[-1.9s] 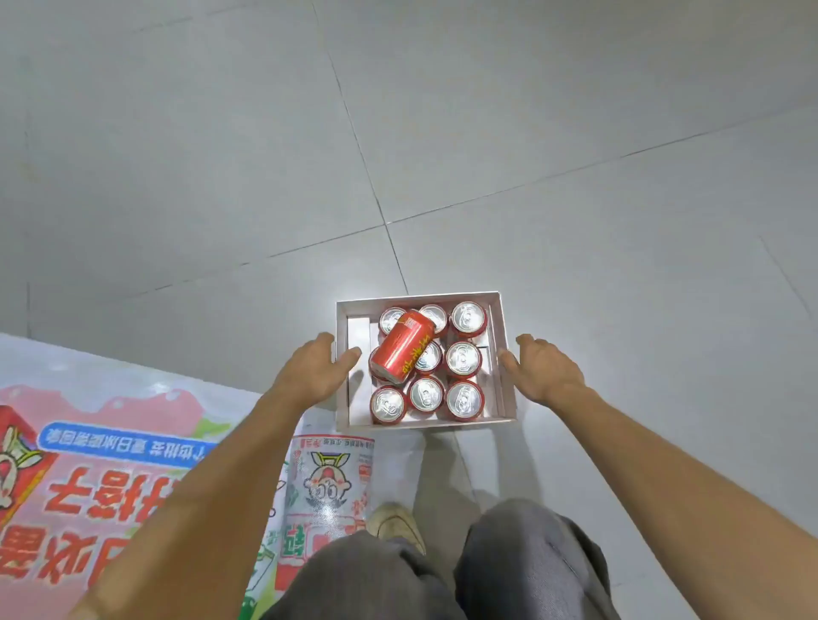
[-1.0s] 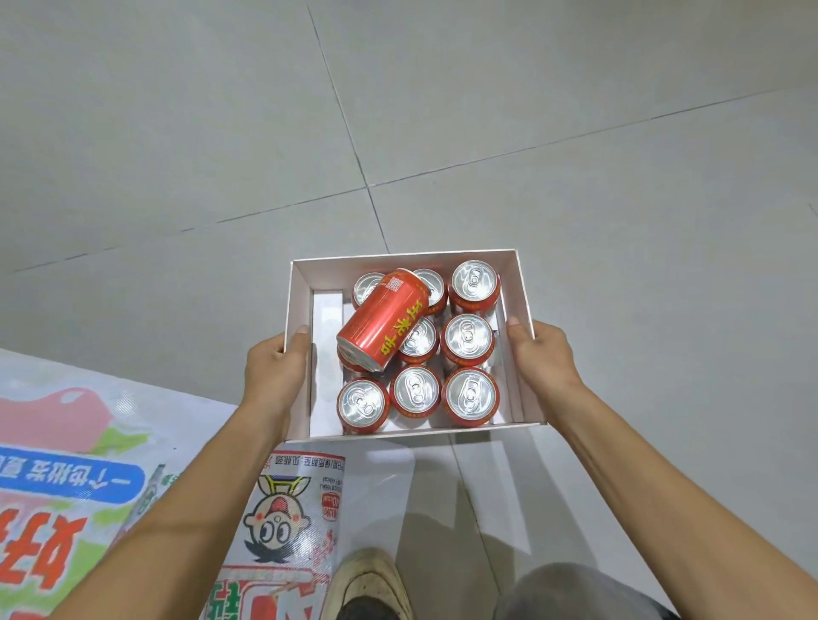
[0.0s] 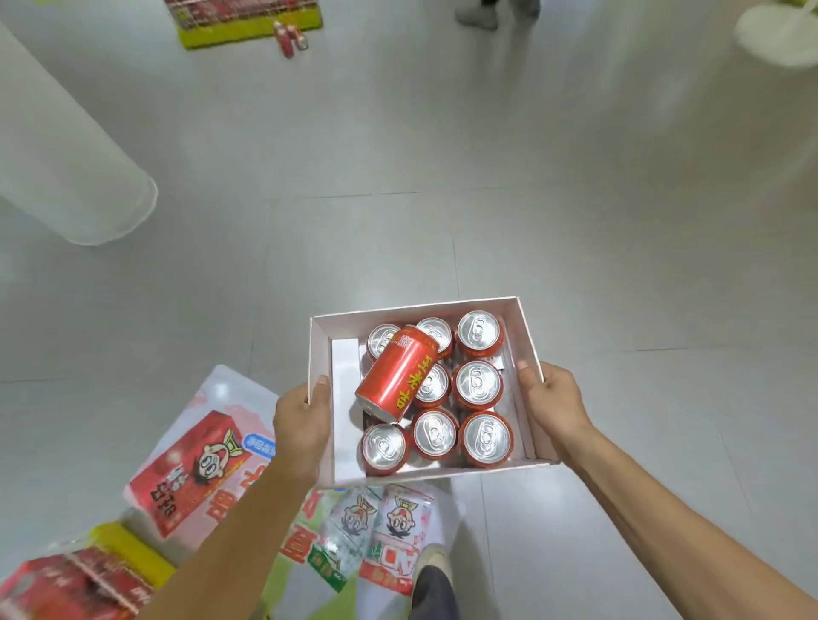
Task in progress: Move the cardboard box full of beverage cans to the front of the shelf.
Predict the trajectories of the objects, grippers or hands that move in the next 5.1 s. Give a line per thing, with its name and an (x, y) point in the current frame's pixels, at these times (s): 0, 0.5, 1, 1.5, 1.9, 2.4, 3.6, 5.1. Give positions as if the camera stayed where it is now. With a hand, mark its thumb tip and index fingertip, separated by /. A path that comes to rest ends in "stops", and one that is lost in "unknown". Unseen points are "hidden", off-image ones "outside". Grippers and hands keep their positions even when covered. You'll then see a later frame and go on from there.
white cardboard box: (428, 391) (333, 219) (267, 96) outside outside outside outside outside
left hand: (323, 376)/(319, 409) (177, 225)/(177, 256) (142, 119)/(155, 135) outside outside outside outside outside
right hand: (520, 361)/(509, 383) (463, 180)/(454, 219) (358, 64)/(355, 94) outside outside outside outside outside

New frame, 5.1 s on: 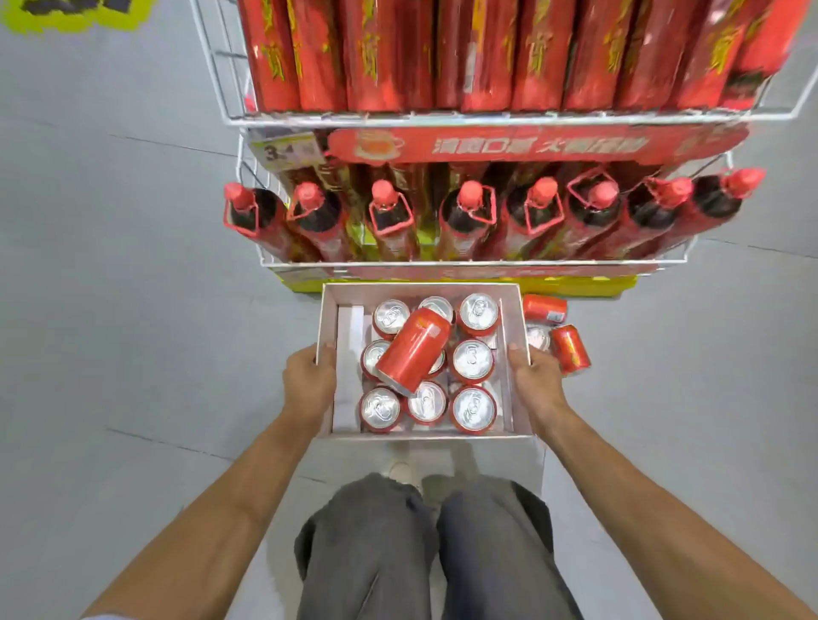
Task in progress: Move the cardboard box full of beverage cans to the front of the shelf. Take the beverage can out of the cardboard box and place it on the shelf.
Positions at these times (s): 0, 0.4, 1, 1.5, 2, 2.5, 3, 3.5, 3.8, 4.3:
white cardboard box: (424, 360) (426, 365) (426, 346) (427, 331) stops
red beverage can: (413, 350) (413, 350) (413, 350) (413, 350) (413, 350) (428, 350) (422, 338) (431, 268) hidden hidden
red beverage can: (472, 362) (472, 362) (472, 362) (472, 362) (472, 362) (458, 340) (459, 334) (486, 262) hidden hidden
left hand: (327, 345)/(325, 373) (356, 362)/(361, 384) (362, 343)/(366, 361) (365, 328)/(364, 334) (415, 336)/(405, 314) (438, 345)/(423, 327) (436, 341)/(420, 310) (436, 277)/(427, 233) outside unknown
right hand: (513, 343)/(500, 358) (488, 352)/(482, 360) (486, 334)/(479, 339) (485, 317)/(482, 332) (454, 328)/(466, 299) (451, 344)/(469, 330) (451, 337)/(473, 333) (473, 253)/(495, 235) unknown

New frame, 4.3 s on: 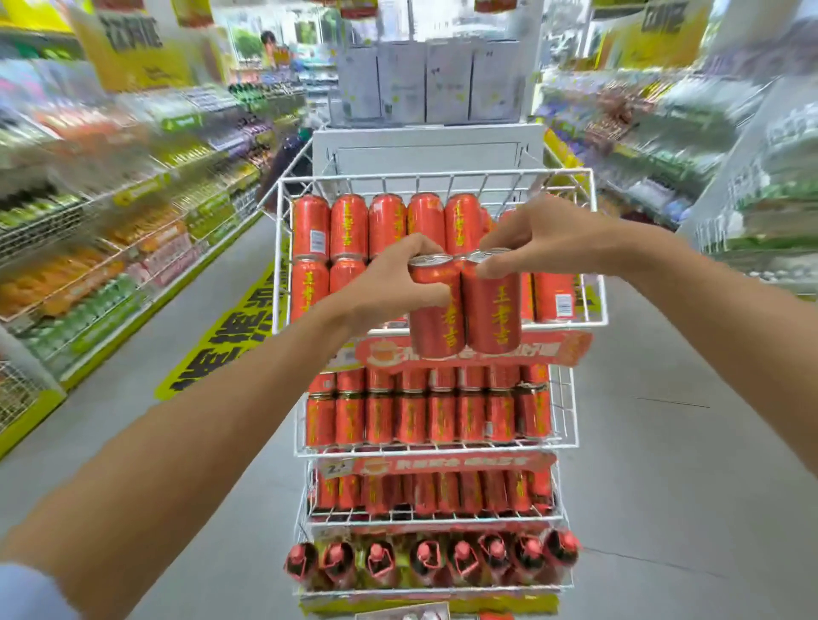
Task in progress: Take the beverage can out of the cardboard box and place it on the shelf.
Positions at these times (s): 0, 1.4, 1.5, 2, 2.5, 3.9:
red beverage can: (436, 307) (564, 271) (564, 272) (564, 273) (565, 275) (534, 313)
red beverage can: (492, 302) (599, 271) (599, 271) (595, 273) (594, 275) (579, 318)
left hand: (444, 298)/(445, 266) (560, 265)/(548, 244) (559, 265)/(548, 243) (561, 264)/(547, 247) (560, 266)/(547, 254) (311, 482)/(289, 453)
right hand: (473, 266)/(482, 268) (566, 273)/(580, 260) (566, 273)/(584, 260) (566, 272)/(578, 261) (566, 269)/(571, 258) (338, 472)/(364, 435)

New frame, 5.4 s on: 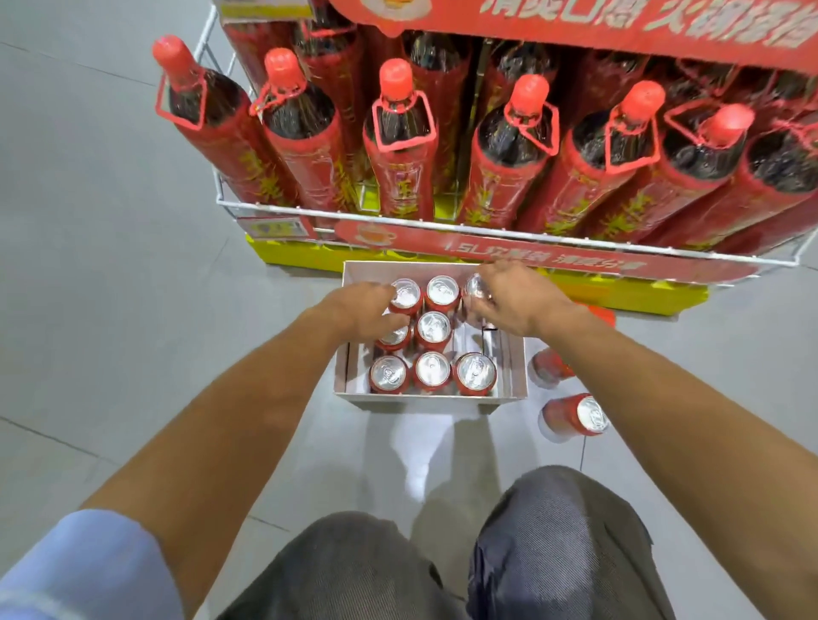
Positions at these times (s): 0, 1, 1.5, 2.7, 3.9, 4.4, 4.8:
left hand: (402, 318)/(387, 303) (402, 347)/(399, 314) (406, 326)/(391, 304) unknown
right hand: (468, 297)/(485, 283) (473, 317)/(487, 291) (460, 319)/(480, 295) unknown

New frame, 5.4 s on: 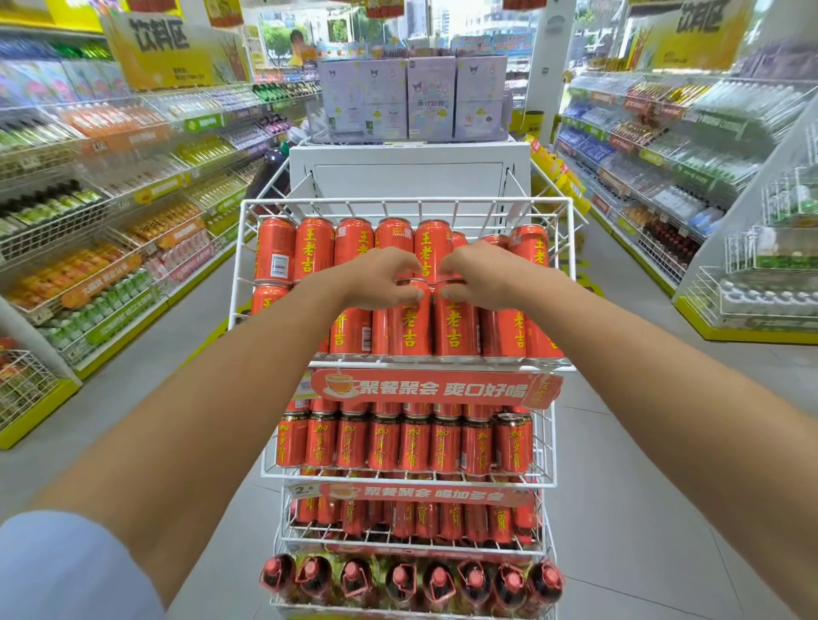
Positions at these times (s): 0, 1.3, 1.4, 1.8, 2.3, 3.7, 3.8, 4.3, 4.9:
red beverage can: (408, 320) (413, 336) stops
red beverage can: outside outside outside outside outside outside outside (275, 567) (242, 371)
red beverage can: outside outside outside outside outside outside outside (354, 539) (335, 348)
left hand: (422, 294)/(418, 273) (258, 587)/(262, 548) outside/(279, 599) outside outside outside outside (309, 540)/(326, 504) (292, 353)/(317, 313)
right hand: (438, 291)/(450, 283) (283, 569)/(317, 542) (306, 612)/(339, 586) outside outside outside outside (326, 541)/(368, 507) (313, 337)/(365, 318)

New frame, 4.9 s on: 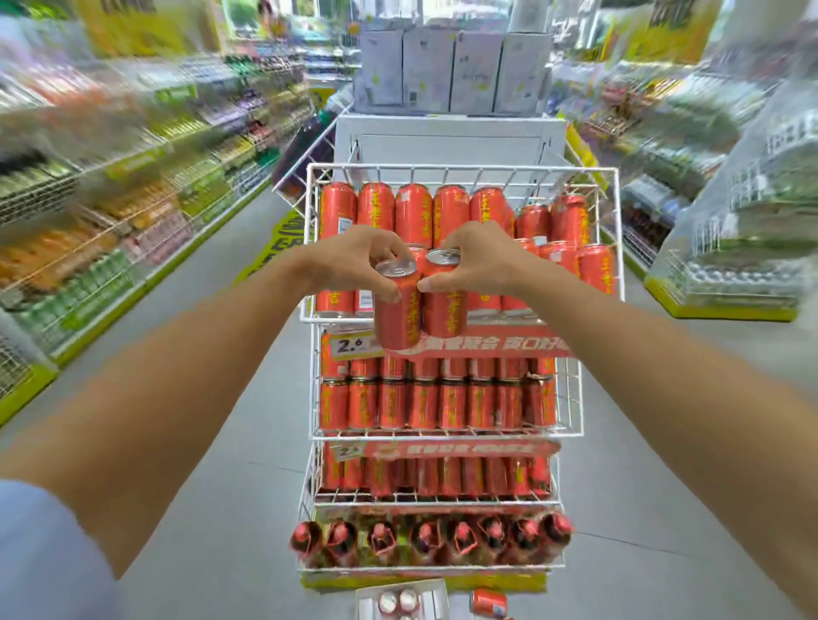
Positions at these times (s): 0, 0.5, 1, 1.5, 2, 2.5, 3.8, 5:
red beverage can: (396, 304) (399, 277) (399, 279) (399, 276) (397, 275) (397, 278) hidden hidden
red beverage can: (444, 294) (440, 281) (441, 282) (440, 279) (438, 276) (438, 279) hidden hidden
left hand: (402, 299)/(412, 266) (402, 271)/(412, 247) (411, 259)/(411, 244) (411, 253)/(411, 244) (411, 254)/(409, 247) (401, 240)/(382, 245) (368, 524)/(355, 499) (397, 614)/(389, 598)
right hand: (415, 287)/(466, 268) (410, 278)/(454, 262) (414, 274)/(436, 252) (426, 274)/(428, 245) (418, 266)/(427, 245) (416, 258)/(429, 239) (403, 530)/(422, 501) (409, 610)/(419, 600)

